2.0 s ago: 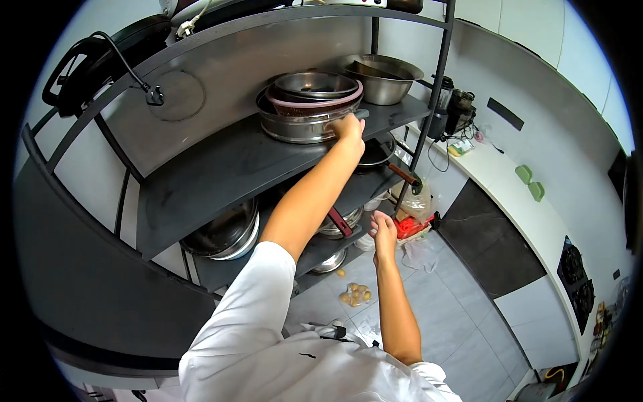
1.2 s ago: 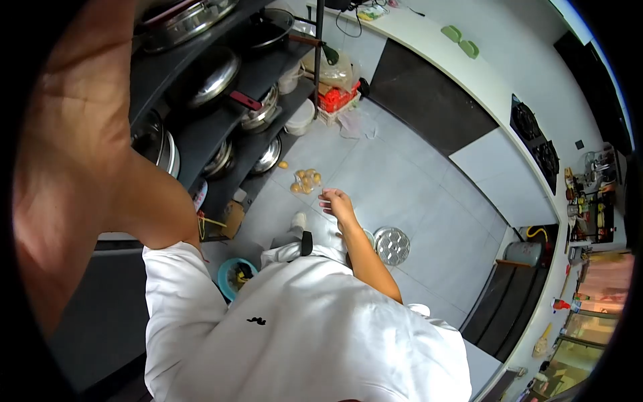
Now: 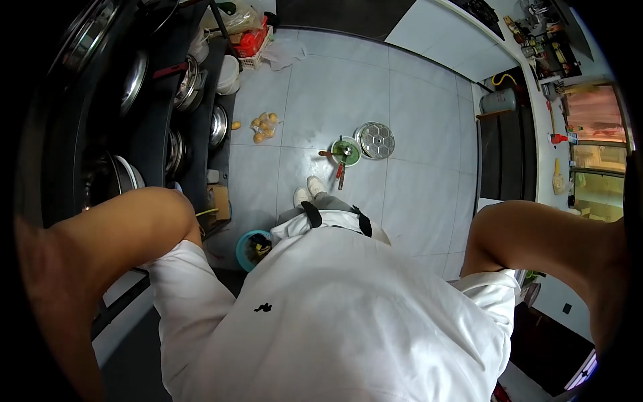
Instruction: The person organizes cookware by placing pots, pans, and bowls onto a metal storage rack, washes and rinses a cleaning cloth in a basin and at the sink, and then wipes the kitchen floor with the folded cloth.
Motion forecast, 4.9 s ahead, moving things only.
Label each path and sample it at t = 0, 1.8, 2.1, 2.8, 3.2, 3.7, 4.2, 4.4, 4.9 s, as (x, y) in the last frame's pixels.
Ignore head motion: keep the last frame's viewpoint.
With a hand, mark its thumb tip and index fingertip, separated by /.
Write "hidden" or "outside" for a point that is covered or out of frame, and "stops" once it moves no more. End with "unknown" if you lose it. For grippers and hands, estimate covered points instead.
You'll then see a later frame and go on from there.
perforated steel steamer tray: (375, 141) (375, 141) (375, 141) (375, 141) (375, 141) (374, 138) (396, 129) (406, 127) (379, 108)

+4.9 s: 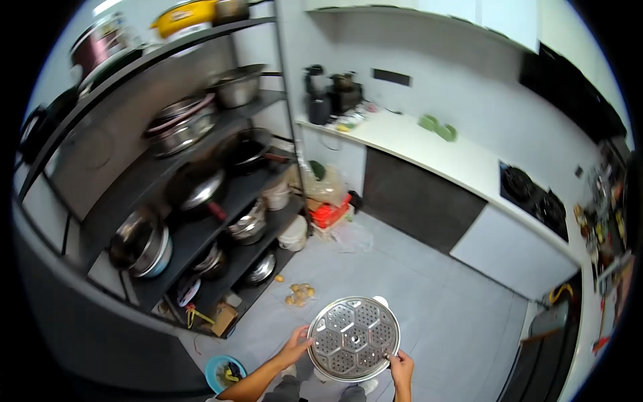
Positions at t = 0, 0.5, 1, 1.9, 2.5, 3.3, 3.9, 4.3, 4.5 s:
perforated steel steamer tray: (354, 339) (208, 311) (185, 306) (111, 197) (121, 188) (117, 184) (127, 172) stops
left hand: (312, 339)/(309, 327) (172, 328)/(171, 317) (150, 333)/(148, 320) (72, 215)/(82, 218) (89, 203)/(96, 207) (121, 216)/(105, 193) (131, 197)/(119, 179) (235, 304)/(237, 303) (250, 324)/(252, 323)
right hand: (389, 356)/(388, 350) (241, 318)/(244, 312) (214, 300)/(219, 294) (156, 280)/(156, 269) (158, 290)/(158, 276) (159, 308)/(156, 298) (187, 307)/(188, 299) (228, 322)/(236, 321) (253, 356)/(259, 355)

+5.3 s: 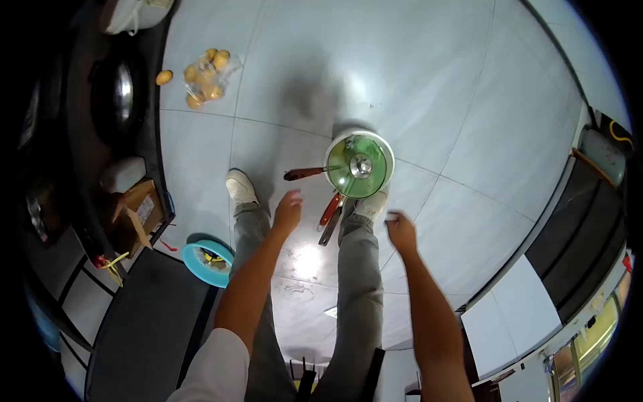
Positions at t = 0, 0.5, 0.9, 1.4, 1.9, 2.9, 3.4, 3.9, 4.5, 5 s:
white tub with utensils and green lid: (359, 164) (359, 165) (344, 240) hidden hidden hidden hidden hidden hidden hidden
left hand: (298, 204)/(296, 192) (327, 180)/(325, 170) (287, 255)/(287, 237) unknown
right hand: (387, 221)/(390, 212) (388, 177)/(390, 164) (391, 254)/(395, 231) unknown

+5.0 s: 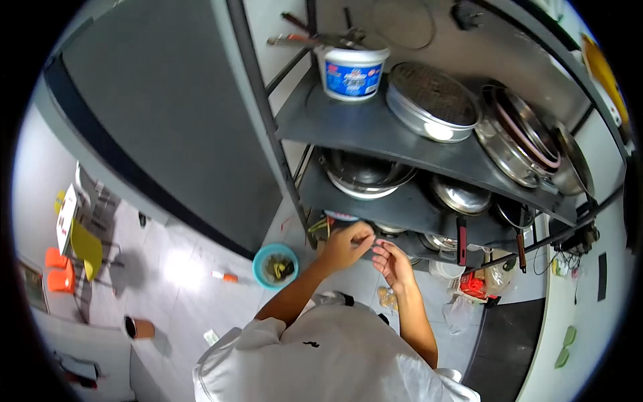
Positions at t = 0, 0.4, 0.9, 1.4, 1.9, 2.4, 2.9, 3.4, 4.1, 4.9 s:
white and green plastic packet: (211, 337) (211, 337) (211, 337) (211, 337) (211, 337) (211, 337) (211, 337) (211, 339) (262, 343) (379, 119)
left hand: (369, 238)/(367, 232) (302, 315)/(300, 310) (270, 330)/(268, 326) (204, 340)/(207, 333) (198, 366)/(195, 360) (211, 364)/(207, 363) (214, 344)/(209, 348) (209, 341)/(212, 342) (232, 342)/(240, 337) (352, 116)/(352, 103)
right hand: (387, 245)/(378, 242) (328, 286)/(323, 287) (289, 307)/(287, 308) (265, 329)/(267, 329) (247, 344)/(250, 344) (241, 358)/(242, 358) (237, 368)/(239, 367) (212, 361)/(216, 360) (259, 356)/(261, 353) (353, 329)/(368, 322)

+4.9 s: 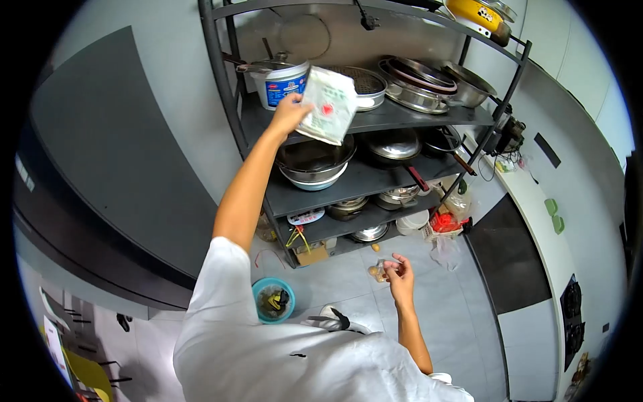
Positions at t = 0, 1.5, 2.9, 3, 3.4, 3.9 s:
turquoise plastic basin: (272, 299) (272, 299) (282, 305) (286, 307) (307, 315) (318, 321)
yellow and dark gray cleaning cloth: (277, 299) (277, 299) (290, 303) (295, 304) (316, 314) (326, 323)
left hand: (312, 107)/(306, 101) (275, 372)/(273, 362) (289, 310)/(287, 303) (295, 312)/(294, 304) (315, 322)/(320, 310) (322, 329)/(328, 318)
right hand: (387, 266)/(393, 256) (316, 358)/(317, 353) (300, 310)/(305, 309) (305, 312)/(309, 311) (326, 321)/(331, 322) (335, 331)/(340, 333)

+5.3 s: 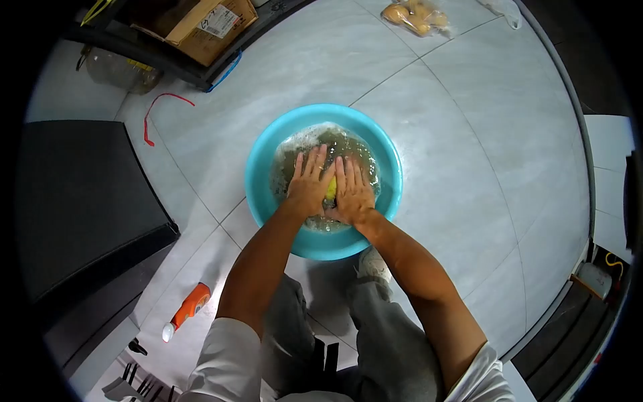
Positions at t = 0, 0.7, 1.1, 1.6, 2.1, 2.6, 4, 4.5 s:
yellow and dark gray cleaning cloth: (331, 187) (342, 172) (331, 175) (329, 182) (331, 176) (339, 171) (338, 177) (379, 185)
left hand: (323, 208)/(335, 160) (334, 179)/(332, 164) (315, 187)/(304, 166) (330, 206)/(325, 168) (322, 180)/(326, 157) (321, 149)/(346, 156) (326, 170)/(319, 154) (261, 173)/(248, 154)
right hand: (325, 208)/(341, 158) (342, 185)/(351, 163) (346, 183)/(358, 163) (330, 201)/(333, 158) (331, 181)/(337, 156) (350, 162)/(344, 156) (335, 152)/(327, 159) (372, 177)/(397, 157)

